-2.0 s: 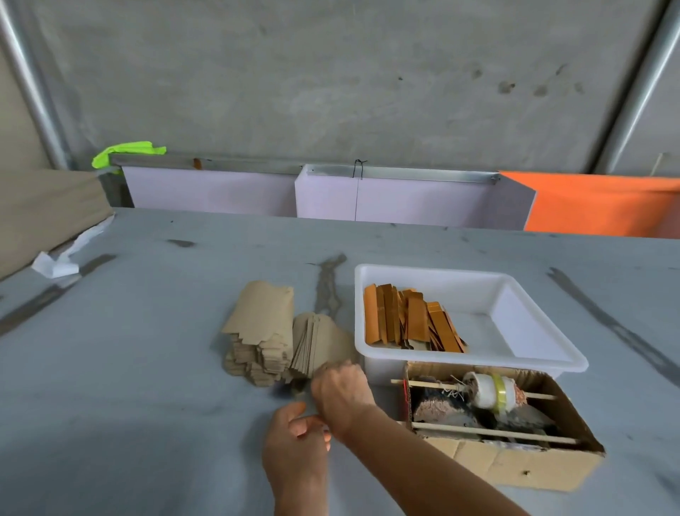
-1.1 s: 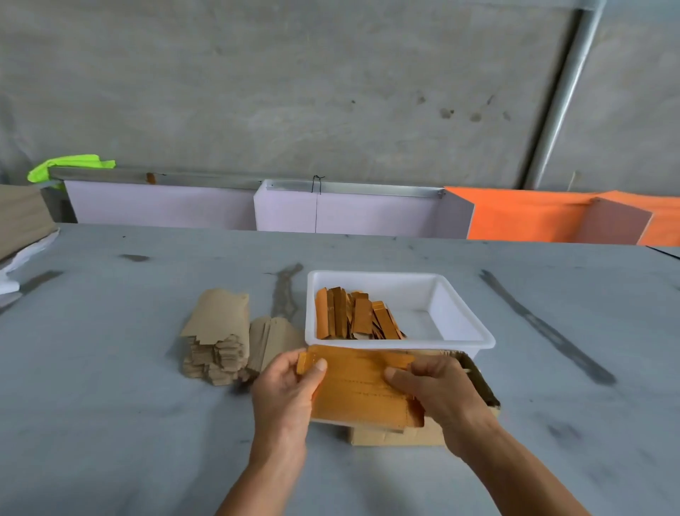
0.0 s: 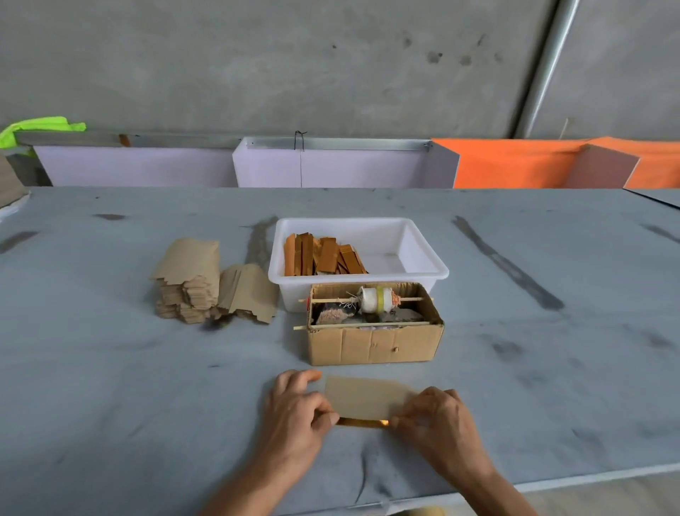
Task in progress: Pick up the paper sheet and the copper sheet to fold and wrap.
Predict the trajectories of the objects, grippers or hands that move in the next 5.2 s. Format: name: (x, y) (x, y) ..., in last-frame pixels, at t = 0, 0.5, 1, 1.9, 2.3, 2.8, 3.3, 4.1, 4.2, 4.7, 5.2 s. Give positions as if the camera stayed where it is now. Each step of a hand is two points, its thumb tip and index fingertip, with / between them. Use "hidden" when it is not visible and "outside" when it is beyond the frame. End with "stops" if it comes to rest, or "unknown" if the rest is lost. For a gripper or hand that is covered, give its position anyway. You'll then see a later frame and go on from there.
copper foil card sheet with brown back: (367, 401) (372, 404) (372, 403) (369, 402) (366, 405) (356, 414) (354, 417) stops
left hand: (341, 404)/(337, 405) (337, 407)/(316, 417) (333, 432)/(343, 441) (348, 373)/(342, 359) (349, 381)/(338, 370) (336, 379)/(341, 375) (321, 416)/(334, 409) (344, 377)/(355, 379) (339, 385)/(352, 391) (330, 441)/(328, 431) (320, 448)/(318, 447)
right hand: (390, 414)/(394, 413) (412, 413)/(410, 417) (417, 419)/(390, 416) (384, 385)/(386, 362) (382, 391)/(380, 376) (378, 381)/(365, 376) (385, 398)/(380, 403) (384, 398)/(375, 400) (383, 399)/(374, 400) (390, 413)/(375, 417) (406, 427)/(382, 426)

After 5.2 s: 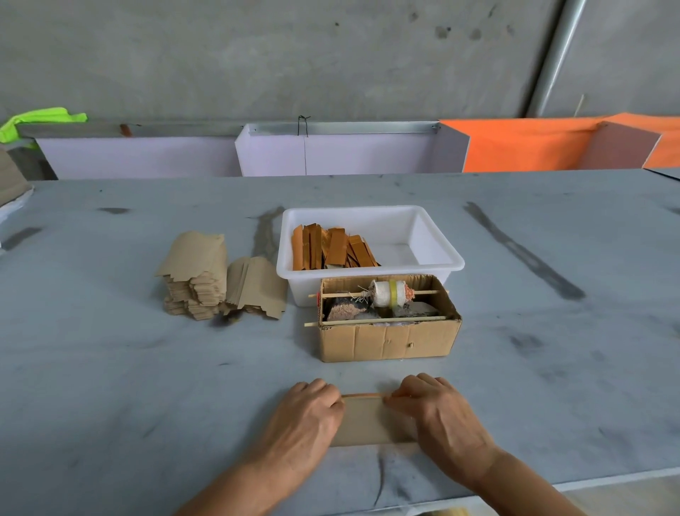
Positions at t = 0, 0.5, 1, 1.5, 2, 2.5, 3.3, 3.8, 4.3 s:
copper foil card sheet with brown back: (368, 419) (369, 417) (383, 372) (385, 306) (378, 299) (369, 299) (373, 312) stops
left hand: (332, 448)/(330, 447) (365, 445)/(345, 430) (360, 376)/(362, 389) (364, 309)/(363, 319) (352, 308)/(353, 315) (347, 308)/(346, 309) (374, 319)/(357, 313) (365, 321)/(350, 313) (336, 308)/(350, 307)
right hand: (420, 424)/(395, 423) (395, 394)/(366, 383) (408, 369)/(398, 355) (414, 313)/(407, 328) (418, 304)/(412, 313) (403, 314)/(403, 317) (383, 324)/(400, 314) (393, 318)/(389, 322) (409, 317)/(400, 316)

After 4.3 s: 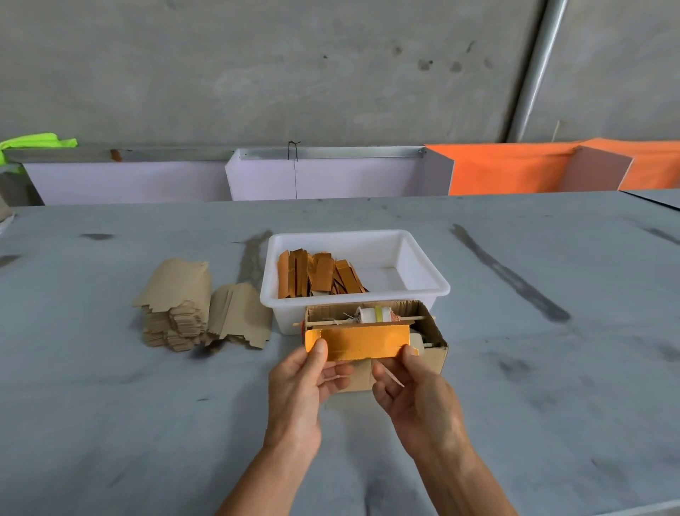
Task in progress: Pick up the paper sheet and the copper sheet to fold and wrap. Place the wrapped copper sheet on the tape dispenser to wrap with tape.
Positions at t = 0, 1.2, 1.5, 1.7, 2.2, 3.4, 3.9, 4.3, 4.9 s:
copper foil card sheet with brown back: (359, 343) (367, 348) (366, 347) (368, 348) (378, 359) (305, 325) (314, 327) (320, 329) (328, 328)
left hand: (321, 340)/(335, 339) (361, 368)/(363, 352) (360, 368)/(362, 357) (372, 377)/(367, 352) (355, 373)/(346, 343) (305, 332)/(297, 333) (312, 332)/(304, 331) (320, 334)/(312, 332) (327, 334)/(318, 330)
right hand: (396, 348)/(386, 347) (368, 377)/(358, 367) (360, 371)/(357, 375) (368, 365)/(366, 376) (388, 365)/(396, 371) (381, 330)/(396, 334) (379, 339)/(393, 333) (392, 330)/(390, 326) (384, 336)/(391, 321)

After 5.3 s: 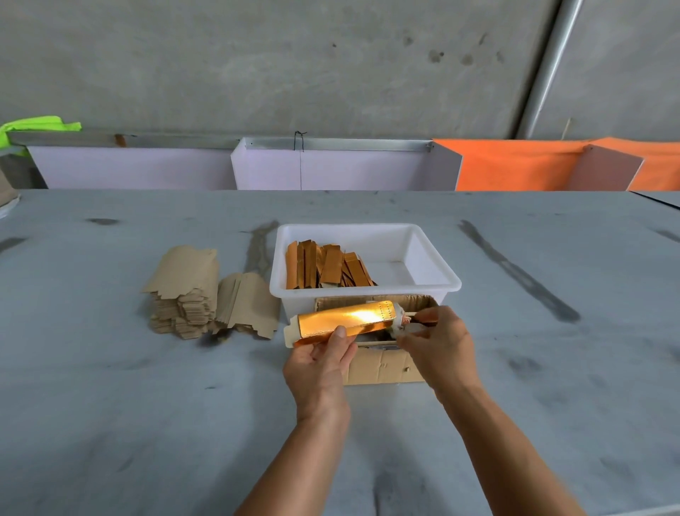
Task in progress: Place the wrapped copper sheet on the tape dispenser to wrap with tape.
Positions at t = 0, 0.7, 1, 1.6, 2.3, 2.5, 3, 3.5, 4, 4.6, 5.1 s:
copper foil card sheet with brown back: (342, 321) (344, 320) (345, 322) (354, 334) (350, 341) (350, 341) (352, 344) (350, 347) (344, 363) (345, 362) (351, 361)
left hand: (343, 329)/(334, 322) (343, 326)/(335, 321) (344, 328)/(338, 326) (353, 340)/(348, 331) (350, 347)/(350, 341) (350, 347)/(350, 344) (351, 348)/(351, 344) (352, 352)/(356, 346) (358, 351)/(345, 359) (357, 351)/(341, 359) (362, 348)/(347, 355)
right hand: (400, 333)/(413, 318) (401, 352)/(418, 339) (402, 373)/(407, 371) (379, 362)/(389, 365) (360, 358)/(360, 351) (359, 359)/(361, 353) (360, 360)/(359, 350) (356, 367)/(357, 350) (354, 381)/(348, 361) (355, 382)/(375, 326) (349, 380)/(388, 326)

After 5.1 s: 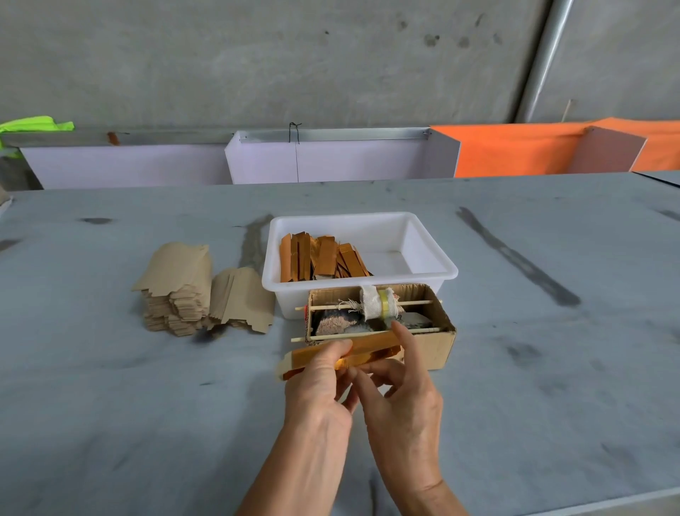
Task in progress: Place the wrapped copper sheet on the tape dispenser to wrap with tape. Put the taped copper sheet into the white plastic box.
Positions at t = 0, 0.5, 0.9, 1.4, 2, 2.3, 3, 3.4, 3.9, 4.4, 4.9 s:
copper foil card sheet with brown back: (343, 354) (354, 362) (369, 368) (351, 355) (375, 355) (376, 325) (363, 253) (330, 248) (335, 260) stops
copper foil card sheet with brown back: hidden hidden hidden hidden hidden hidden hidden hidden hidden (249, 285) (225, 290)
left hand: (355, 340)/(341, 348) (369, 348)/(367, 353) (380, 363)/(370, 370) (360, 346)/(343, 339) (367, 362)/(354, 354) (353, 341)/(346, 335) (327, 250)/(332, 265) (341, 254)/(334, 276) (215, 246)/(223, 243) (195, 271)/(210, 279) (193, 282)/(207, 289)
right hand: (342, 373)/(380, 317) (350, 376)/(392, 320) (359, 371)/(433, 304) (350, 392)/(360, 366) (367, 361)/(376, 352) (372, 326)/(380, 322) (376, 253)/(374, 254) (360, 259)/(356, 262) (246, 279)/(241, 287) (244, 323)/(243, 317) (246, 286)/(246, 291)

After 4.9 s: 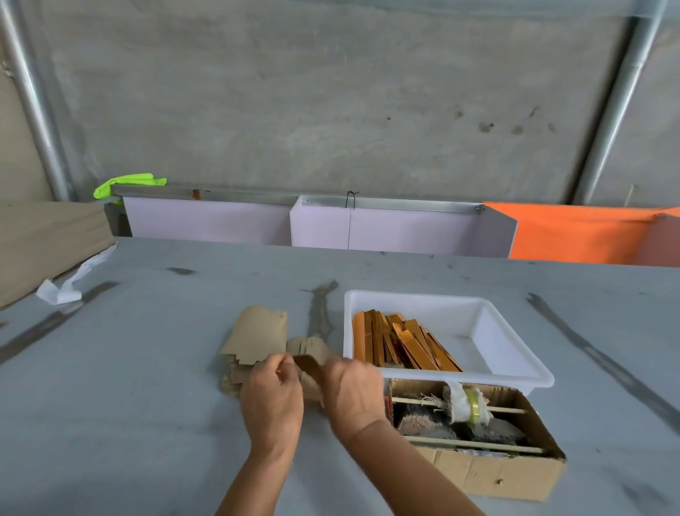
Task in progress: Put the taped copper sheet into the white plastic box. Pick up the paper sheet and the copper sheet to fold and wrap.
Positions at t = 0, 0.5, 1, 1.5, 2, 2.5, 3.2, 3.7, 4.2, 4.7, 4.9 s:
copper foil card sheet with brown back: (310, 367) (402, 406) (467, 463) outside outside outside outside outside outside outside outside
left hand: (285, 357)/(296, 365) (363, 374)/(360, 359) (421, 460)/(429, 460) outside outside outside outside outside outside/(429, 480) outside outside
right hand: (331, 366)/(329, 370) (423, 388)/(426, 392) (501, 472)/(506, 471) outside outside outside outside outside outside outside outside/(523, 497)

